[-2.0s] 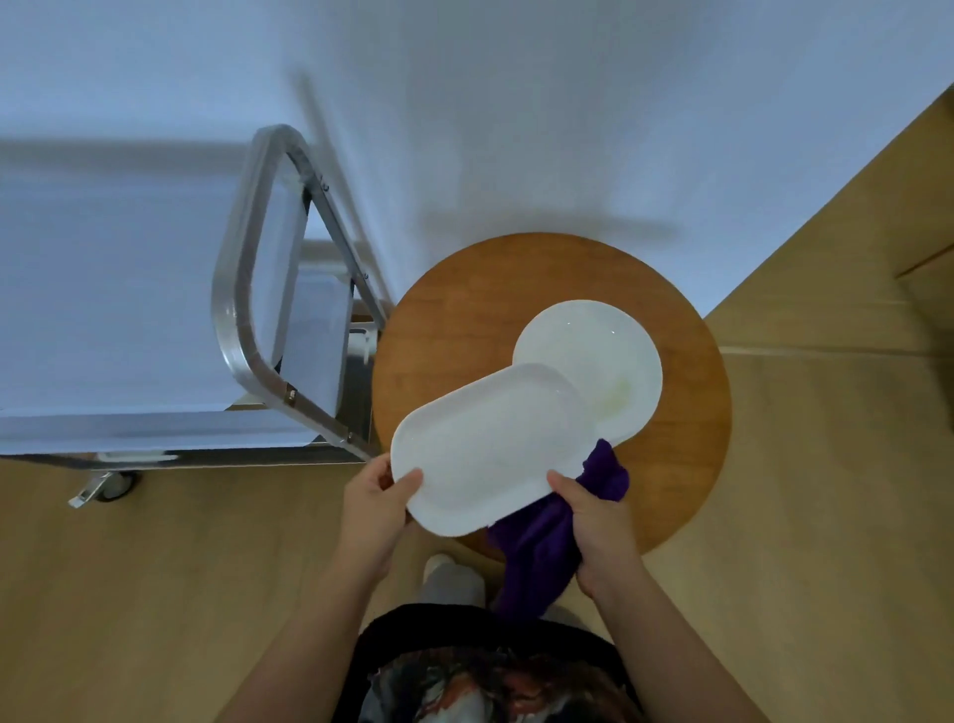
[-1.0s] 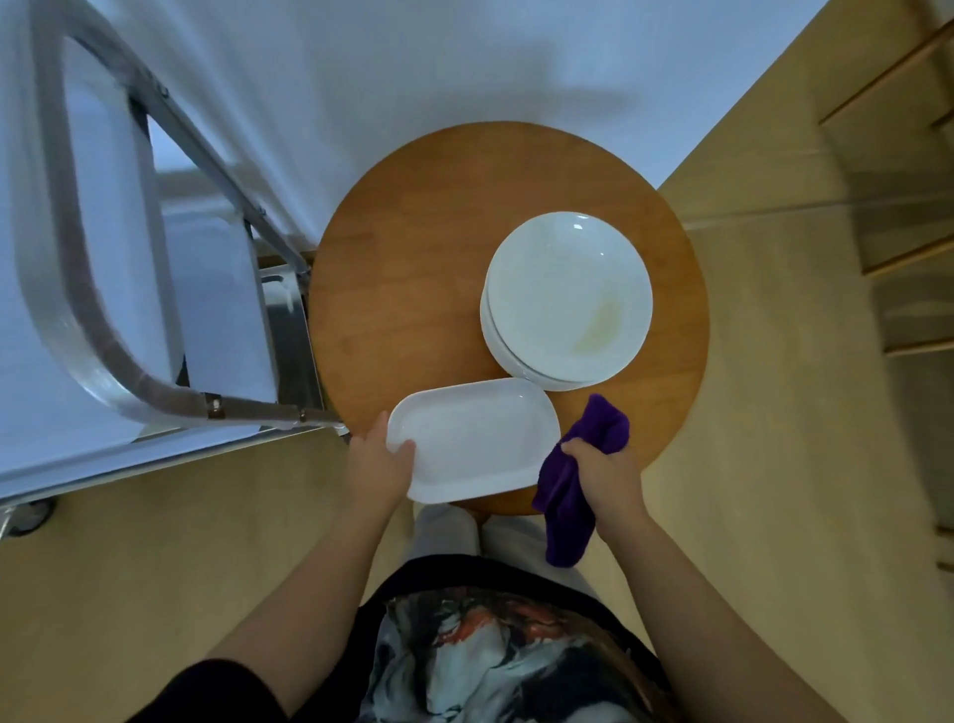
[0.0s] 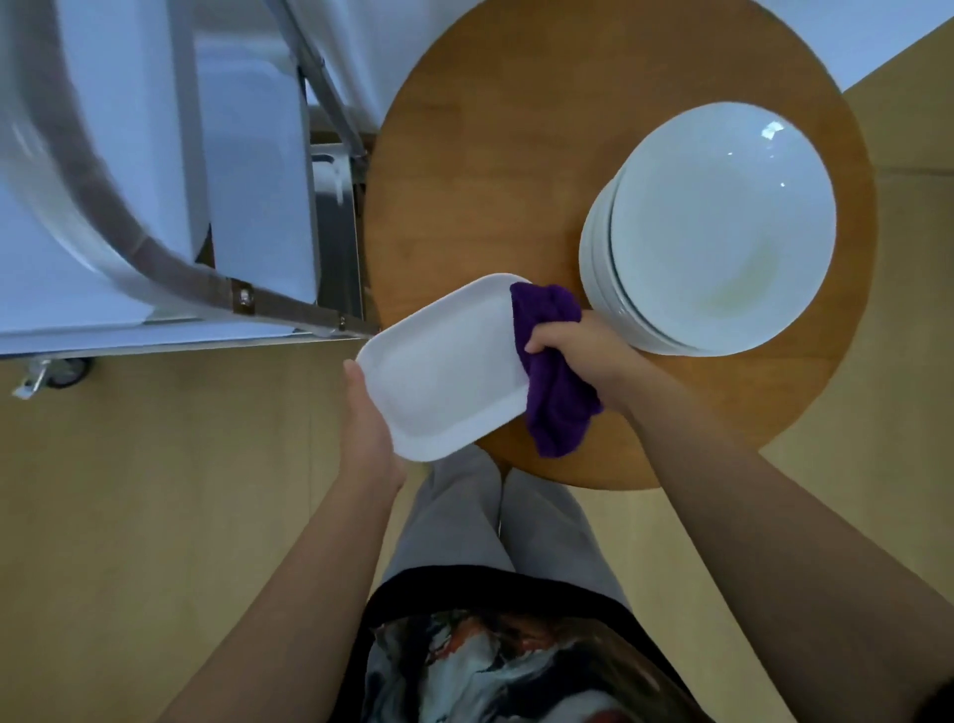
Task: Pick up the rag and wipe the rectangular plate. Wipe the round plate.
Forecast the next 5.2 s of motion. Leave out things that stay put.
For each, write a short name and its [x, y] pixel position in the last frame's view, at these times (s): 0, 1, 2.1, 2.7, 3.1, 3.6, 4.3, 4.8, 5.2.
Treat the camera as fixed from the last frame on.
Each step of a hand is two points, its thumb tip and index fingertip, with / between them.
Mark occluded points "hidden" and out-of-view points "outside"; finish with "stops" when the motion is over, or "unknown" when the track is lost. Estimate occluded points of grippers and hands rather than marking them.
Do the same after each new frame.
purple cloth: [553, 373] [564, 68] [836, 248] [772, 225] [766, 131] [759, 319] [900, 366] hidden hidden
white rectangular plates: [455, 365] [486, 113] [529, 149] stops
white round plate: [723, 228] [723, 228] [706, 240] [751, 234] [764, 250] [817, 221] outside outside hidden
left hand: [350, 356]/[399, 350] [442, 184]/[462, 180] [607, 245]/[593, 258] [666, 171]/[688, 184] [676, 215]/[662, 221] [674, 205]/[707, 225] outside/[811, 109] unknown
right hand: [521, 346]/[523, 344] [534, 82]/[545, 72] [831, 199]/[863, 189] [779, 230]/[834, 185] [734, 159]/[806, 65] [733, 337]/[702, 265] [886, 445]/[916, 248] unknown

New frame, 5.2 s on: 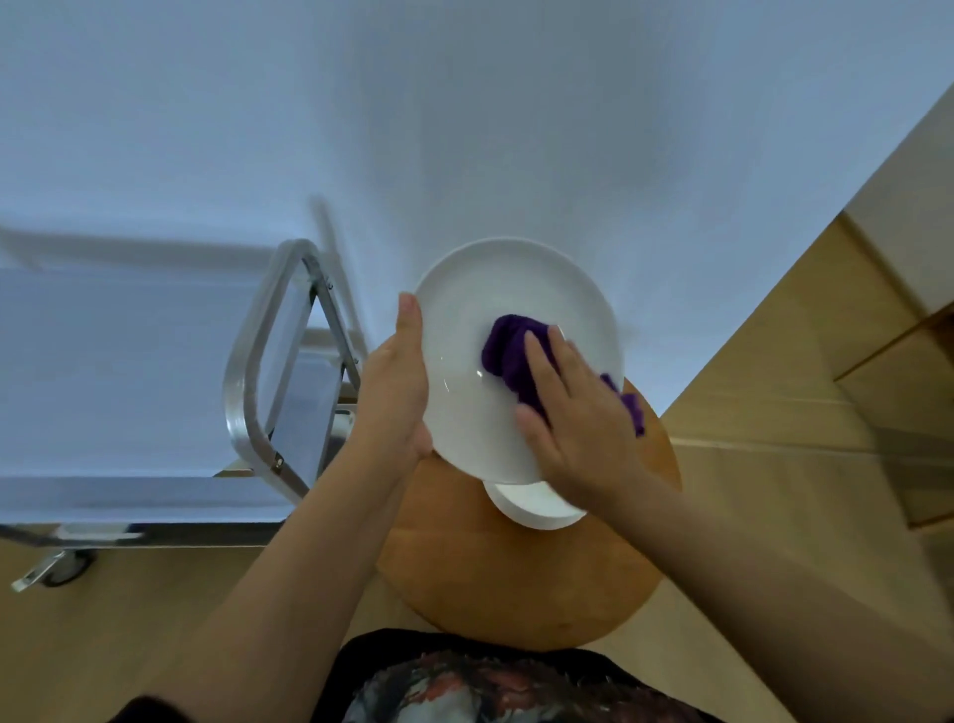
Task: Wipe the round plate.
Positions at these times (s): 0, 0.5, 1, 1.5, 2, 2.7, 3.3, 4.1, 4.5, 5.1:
purple cloth: [525, 358] [559, 337] [610, 426] [494, 284] [601, 256] [680, 250] [586, 315] [592, 192] [535, 317] [617, 343]
white round plate: [514, 361] [516, 308] [506, 312] [491, 351] [497, 276] [557, 298] [551, 208] [529, 230] [470, 242] [462, 249]
left hand: [404, 290]/[441, 325] [423, 234]/[471, 279] [378, 276]/[412, 307] [449, 208]/[439, 278] [396, 149]/[393, 245] [454, 167]/[510, 236] [499, 145]/[524, 154] [532, 187]/[534, 224] [411, 170]/[422, 182] [427, 209]/[445, 228]
right hand: [518, 395]/[525, 332] [508, 373]/[537, 280] [587, 323]/[580, 335] [466, 295]/[500, 170] [554, 277]/[585, 141] [641, 221]/[635, 188] [609, 260]/[641, 253] [577, 214]/[571, 150] [519, 350]/[516, 291] [615, 335]/[606, 317]

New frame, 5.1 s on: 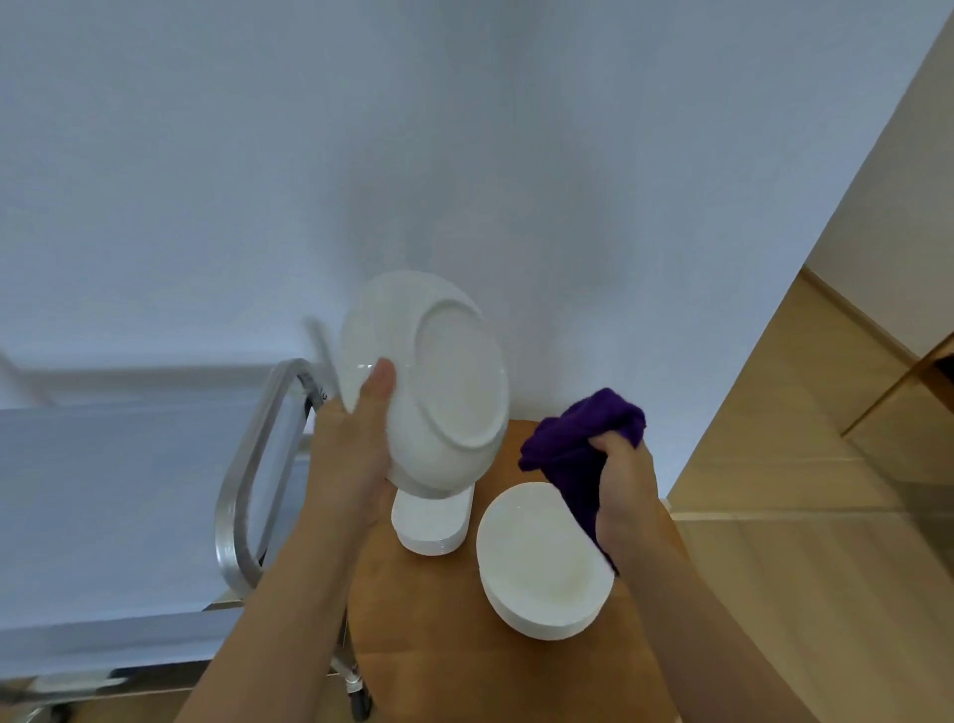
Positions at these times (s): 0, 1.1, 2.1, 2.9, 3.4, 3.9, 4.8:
purple cloth: [581, 447] [541, 697] [524, 643] [574, 515] [565, 533] [489, 470] [577, 493]
white round plate: [423, 383] [447, 686] [434, 659] stops
white round plate: [544, 555] [544, 555] [544, 555] [541, 545] [544, 541] [542, 492] [515, 530]
left hand: [388, 355]/[406, 367] [371, 682]/[381, 679] [446, 580]/[432, 578] [486, 559]/[482, 568] [490, 520]/[491, 531] [460, 482]/[479, 485] [431, 466]/[458, 479]
right hand: [580, 439]/[567, 424] [512, 653]/[524, 644] [520, 599]/[530, 597] [564, 506]/[579, 486] [553, 528]/[572, 516] [481, 491]/[477, 472] [586, 440]/[576, 464]

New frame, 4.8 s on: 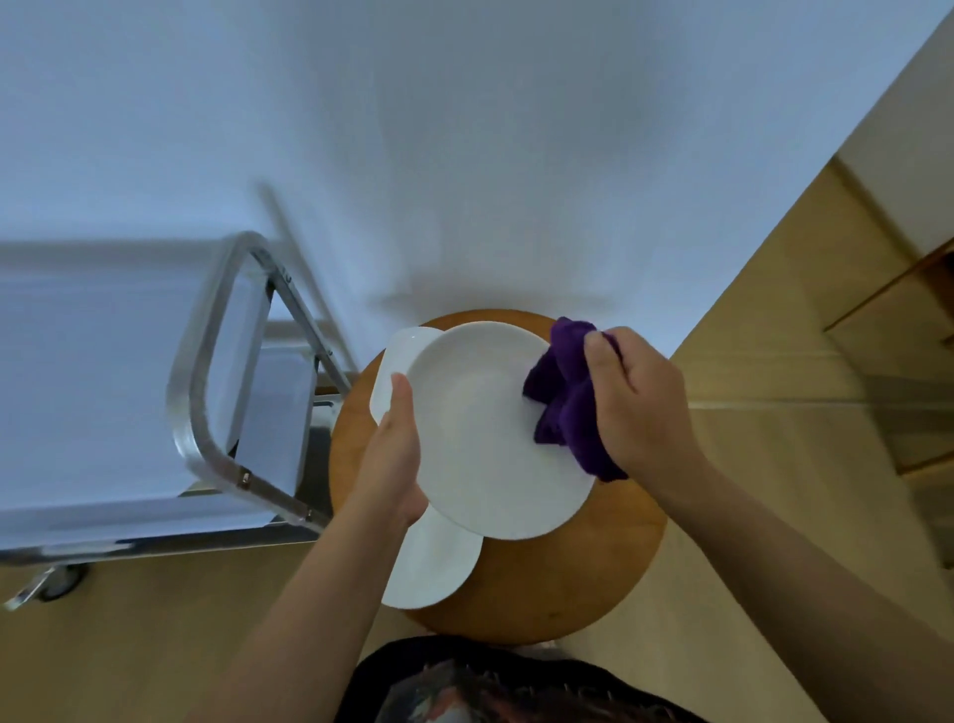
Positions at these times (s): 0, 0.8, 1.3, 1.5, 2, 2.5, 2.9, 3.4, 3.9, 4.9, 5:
purple cloth: [574, 395] [548, 366] [518, 404] [540, 410] [601, 364] [636, 380] [468, 358] [586, 294] [550, 287] [488, 290] [476, 311]
white round plate: [499, 429] [478, 367] [473, 362] [477, 380] [497, 273] [447, 325] [480, 391] [479, 293] [472, 366] [449, 333] [437, 335]
left hand: [405, 362]/[437, 374] [361, 321]/[401, 349] [355, 311]/[412, 342] [355, 316]/[421, 335] [344, 227]/[394, 251] [324, 258]/[348, 316] [417, 252]/[411, 347] [284, 192]/[341, 283] [345, 283]/[414, 279] [450, 297]/[471, 315] [413, 295]/[447, 311]
right hand: [589, 335]/[574, 362] [537, 363]/[534, 291] [434, 490]/[432, 412] [511, 506]/[486, 465] [558, 368]/[581, 301] [622, 358]/[645, 292] [461, 406]/[429, 228] [552, 293]/[622, 191] [538, 287]/[548, 259] [470, 287]/[469, 273] [445, 327]/[455, 287]

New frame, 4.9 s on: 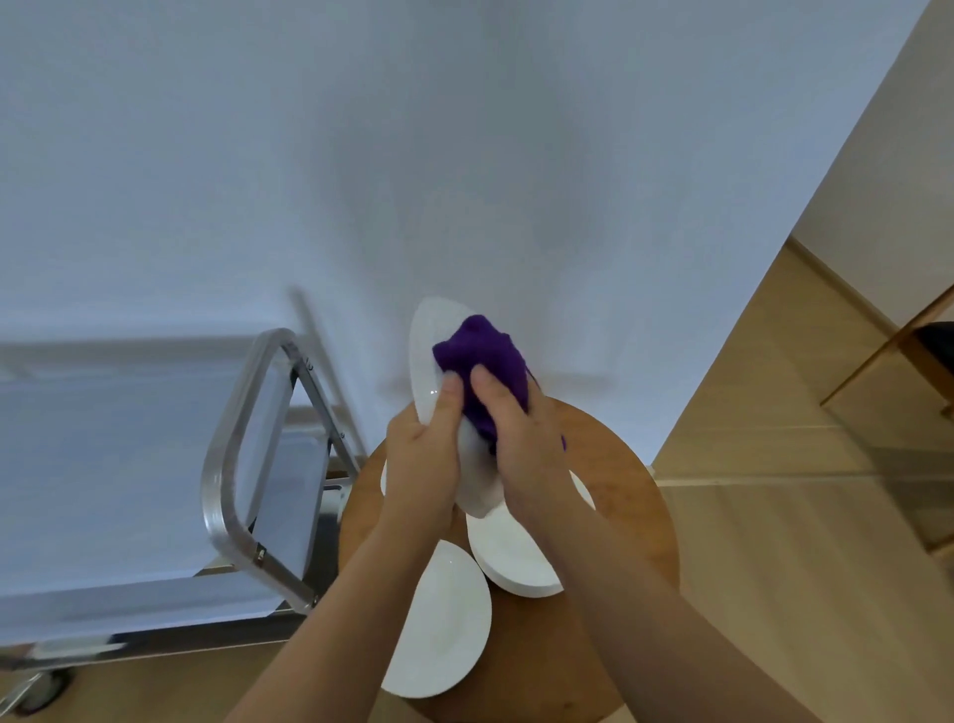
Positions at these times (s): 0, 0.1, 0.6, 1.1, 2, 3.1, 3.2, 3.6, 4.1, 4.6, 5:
purple cloth: [484, 365] [476, 382] [487, 452] [508, 522] [457, 543] [504, 616] [504, 617] [497, 619] [503, 605] [554, 577] [605, 557]
white round plate: [455, 402] [445, 404] [429, 409] [435, 487] [402, 615] [415, 623] [418, 623] [423, 631] [423, 621] stops
white round plate: [522, 537] [522, 537] [522, 537] [522, 537] [522, 537] [522, 537] [522, 537] [522, 537] [522, 537] [522, 537] [538, 415]
left hand: [455, 372]/[472, 387] [426, 371]/[452, 385] [364, 377]/[399, 371] [483, 536]/[484, 484] [342, 550]/[360, 555] [354, 593]/[362, 594] [357, 594]/[367, 595] [354, 613]/[343, 615] [428, 582]/[415, 575] [479, 536]/[475, 557] [479, 504]/[477, 507]
right hand: [470, 364]/[469, 353] [452, 395]/[459, 364] [468, 497]/[470, 442] [475, 446]/[480, 453] [430, 555]/[444, 524] [501, 594]/[517, 580] [502, 601]/[518, 587] [494, 601]/[508, 593] [500, 586]/[511, 576] [552, 549]/[564, 557] [605, 521]/[610, 525]

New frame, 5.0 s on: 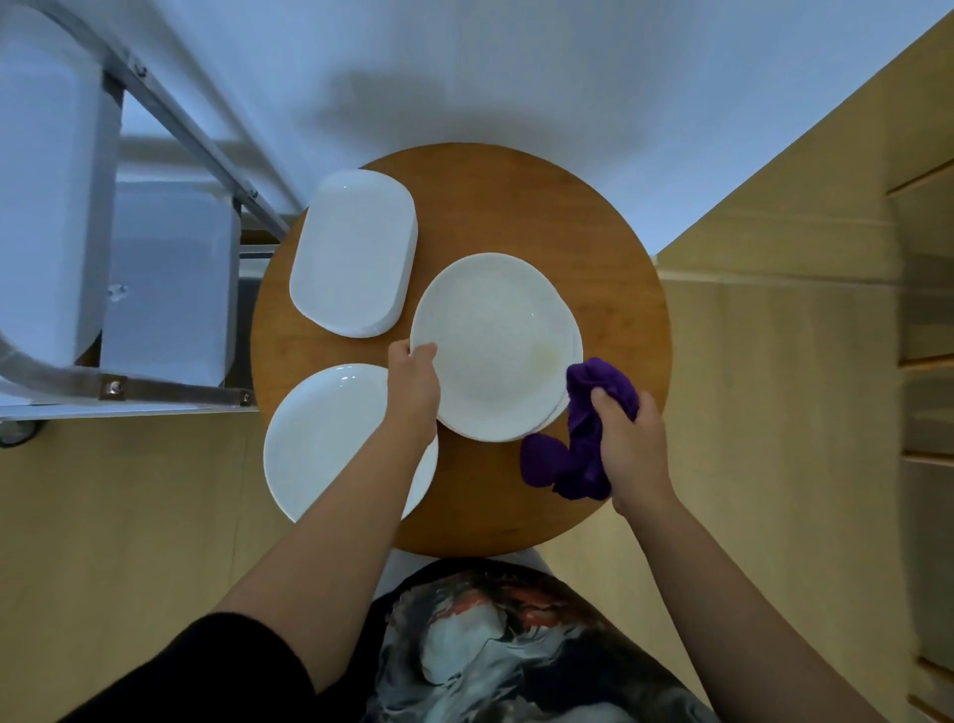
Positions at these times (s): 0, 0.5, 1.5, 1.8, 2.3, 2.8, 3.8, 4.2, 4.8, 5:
purple cloth: [581, 432] [447, 422] [439, 377] [307, 451] [277, 582] [420, 516] [566, 450] [468, 473] [436, 475] [563, 596]
white round plate: [493, 347] [499, 360] [414, 336] [409, 307] [402, 308] [499, 500] [423, 292] [430, 201] [428, 209] [441, 266]
left hand: [423, 339]/[421, 338] [360, 329]/[430, 352] [156, 281]/[269, 291] [134, 273]/[282, 302] [77, 231]/[283, 254] [57, 350]/[349, 327] [15, 190]/[222, 208] [49, 158]/[205, 130] [24, 316]/[246, 242] outside/[47, 84]
right hand: [593, 385]/[598, 393] [424, 457]/[419, 416] [477, 459]/[478, 344] [320, 525]/[323, 487] [145, 662]/[212, 604] [207, 512]/[257, 294] [564, 320]/[578, 342] [545, 358]/[554, 391] [466, 412]/[473, 399] [574, 461]/[587, 618]

